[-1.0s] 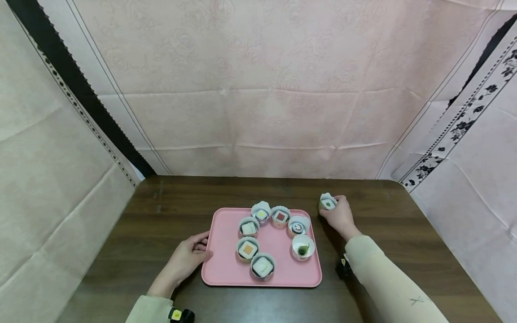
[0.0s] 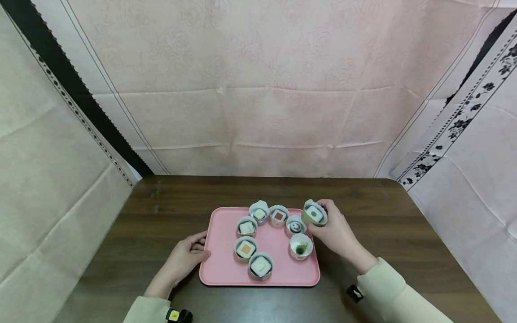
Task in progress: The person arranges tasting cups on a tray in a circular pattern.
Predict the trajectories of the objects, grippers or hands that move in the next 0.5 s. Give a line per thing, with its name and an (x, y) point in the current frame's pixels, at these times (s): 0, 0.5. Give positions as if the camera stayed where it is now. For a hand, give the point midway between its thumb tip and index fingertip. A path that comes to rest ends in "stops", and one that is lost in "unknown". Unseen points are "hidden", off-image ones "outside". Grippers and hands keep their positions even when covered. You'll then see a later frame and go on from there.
green paper cup with sushi piece: (313, 214) (296, 234)
right hand: (310, 215) (291, 237)

